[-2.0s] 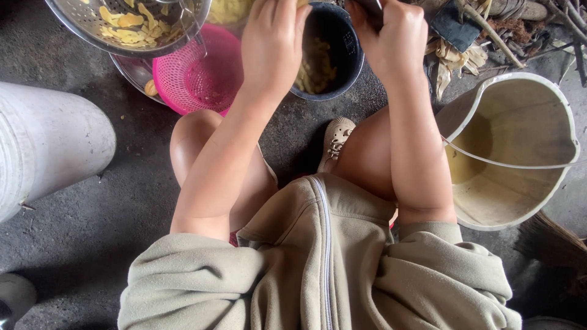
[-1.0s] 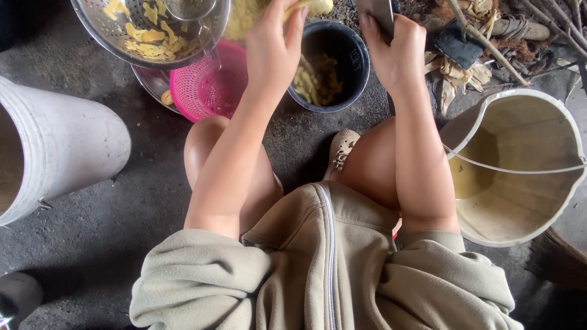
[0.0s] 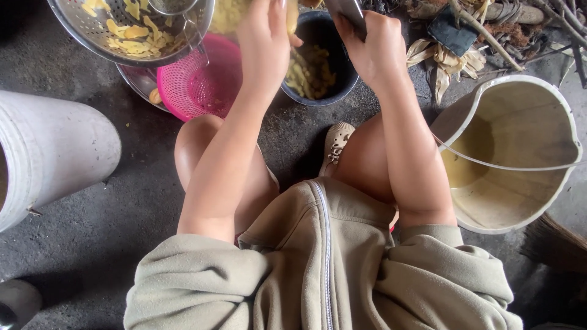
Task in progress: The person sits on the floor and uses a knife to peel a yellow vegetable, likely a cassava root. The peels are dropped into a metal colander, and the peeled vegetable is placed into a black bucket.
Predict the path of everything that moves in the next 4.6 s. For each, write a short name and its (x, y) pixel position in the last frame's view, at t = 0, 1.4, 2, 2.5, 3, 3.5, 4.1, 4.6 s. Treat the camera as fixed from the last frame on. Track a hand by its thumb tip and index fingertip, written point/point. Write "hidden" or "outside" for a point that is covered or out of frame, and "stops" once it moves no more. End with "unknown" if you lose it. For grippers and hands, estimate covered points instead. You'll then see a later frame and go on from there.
cleaver knife with dark handle: (349, 11) (362, 8) (366, 10) (337, 13) (356, 9) (350, 12) (363, 8) (361, 37)
curved yellow root vegetable: (291, 14) (287, 9) (286, 5) (275, 1) (259, 9) (277, 4) (284, 7) (335, 32)
left hand: outside (283, 3)/outside (292, 3)/outside outside outside (282, 1)/outside (287, 18)/(274, 3) (327, 50)/(328, 28)
right hand: (337, 18)/(358, 43) (350, 17)/(370, 35) (352, 20)/(370, 39) (342, 30)/(353, 43) (354, 23)/(361, 36) (352, 23)/(355, 25) (364, 15)/(368, 14) outside/(365, 21)

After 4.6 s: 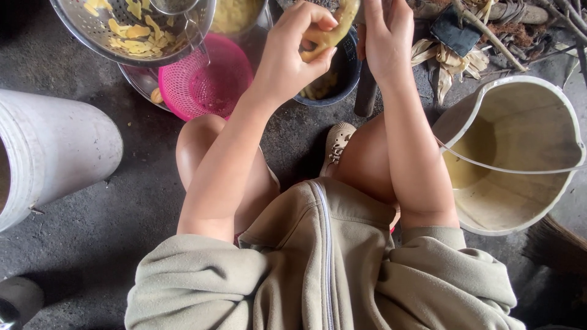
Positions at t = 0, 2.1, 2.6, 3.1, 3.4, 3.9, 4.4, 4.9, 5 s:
cleaver knife with dark handle: (362, 37) (369, 14) (390, 16) (391, 18) (391, 19) (369, 18) (361, 18) (351, 15) (355, 17)
curved yellow root vegetable: (336, 31) (322, 17) (317, 16) (312, 17) (314, 18) (311, 15) (311, 16) (308, 15) (306, 14)
left hand: (328, 49)/(329, 27) (318, 27)/(314, 22) (313, 20)/(310, 21) (309, 18)/(306, 23) (311, 22)/(310, 22) (315, 23)/(304, 14) (315, 25)/(305, 17) (308, 24)/(304, 6) (308, 21)/(304, 4)
right hand: outside/(367, 21) (359, 20)/(376, 32) (376, 6)/(383, 12) unknown

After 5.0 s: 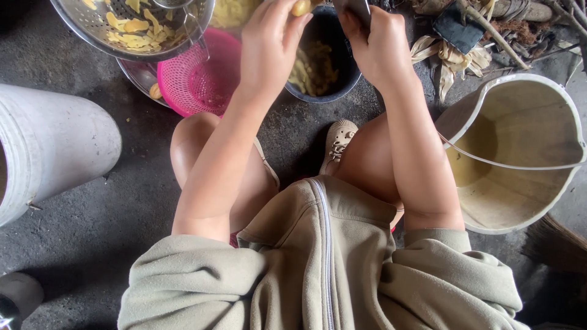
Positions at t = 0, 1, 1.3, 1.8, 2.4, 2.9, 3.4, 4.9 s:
cleaver knife with dark handle: (355, 10) (358, 9) (369, 11) (373, 16) (373, 15) (380, 34) (379, 25) (326, 14)
curved yellow root vegetable: (305, 6) (300, 6) (301, 9) (297, 12) (298, 11) (293, 16) (288, 20) (290, 38)
left hand: (307, 14)/outside (308, 15)/(300, 8) (307, 14)/(300, 8) (303, 12)/(301, 6) (306, 11)/(302, 8) (312, 6)/(303, 11) outside/(270, 3) (292, 8)/(292, 2)
right hand: (346, 15)/(349, 20) (347, 12)/(368, 23) (359, 5)/(376, 12) (360, 9)/(371, 6) (360, 7)/(372, 7) (375, 6)/(392, 39) outside/(376, 12) (321, 19)/(341, 26)

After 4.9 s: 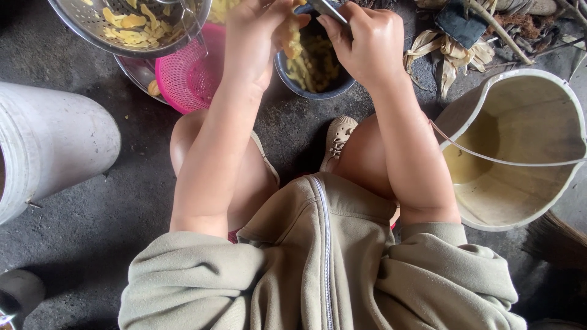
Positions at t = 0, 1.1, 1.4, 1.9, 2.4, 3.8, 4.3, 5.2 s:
cleaver knife with dark handle: (328, 10) (392, 3) (369, 3) (322, 16) (382, 0) (373, 14) (395, 11) (381, 7)
curved yellow root vegetable: (292, 35) (282, 22) (274, 12) (300, 14) outside (318, 4) (329, 3) (293, 4)
left hand: (294, 4)/outside outside outside outside outside/(282, 0) (309, 10)/outside (321, 13)/outside outside/(290, 13)
right hand: (323, 15)/(343, 23) outside outside/(370, 17) (335, 31)/(350, 28) outside/(384, 10) (360, 13)/(369, 12) (368, 9)/(387, 23) (361, 5)/(376, 12)

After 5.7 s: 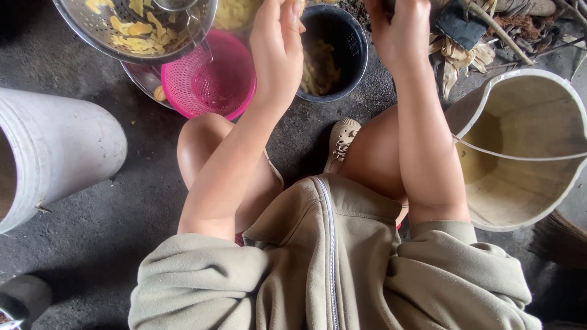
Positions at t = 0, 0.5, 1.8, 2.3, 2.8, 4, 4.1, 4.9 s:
cleaver knife with dark handle: (388, 7) (359, 6) (395, 9) (348, 14) (352, 14) (340, 13) (340, 13) (360, 15)
curved yellow root vegetable: (299, 8) (297, 7) (287, 19) (303, 19) (299, 20) (291, 18) stops
left hand: (289, 7)/(301, 7) (290, 7)/(298, 4) outside/(287, 22) outside/(300, 20) outside/(297, 12) outside/(290, 24) outside/(289, 24) outside/(283, 24)
right hand: outside (345, 10)/(366, 16) outside/(389, 2) (333, 13)/(360, 23) (336, 8)/(361, 23) (324, 8)/(333, 11) (324, 8)/(332, 11) outside/(340, 9)

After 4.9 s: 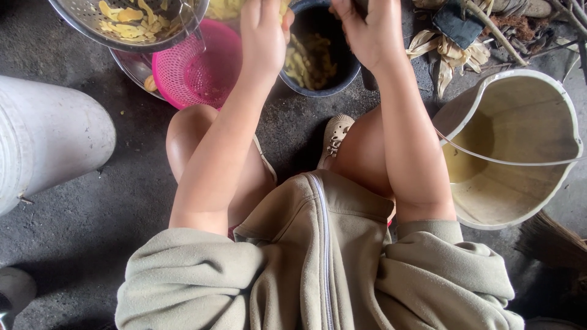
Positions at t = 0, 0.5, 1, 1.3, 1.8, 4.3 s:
cleaver knife with dark handle: (360, 9) (335, 6) (338, 7) (332, 6) (335, 6) (392, 6)
curved yellow root vegetable: (285, 11) (286, 13) (284, 13) (286, 13) (286, 11) (314, 5)
left hand: outside/(281, 16) outside/(282, 18) outside/(281, 19) outside/(281, 17) outside/(283, 8) outside/(317, 6)
right hand: outside/(340, 2) (318, 1)/(343, 15) (321, 1)/(345, 12) outside/(341, 14) outside outside

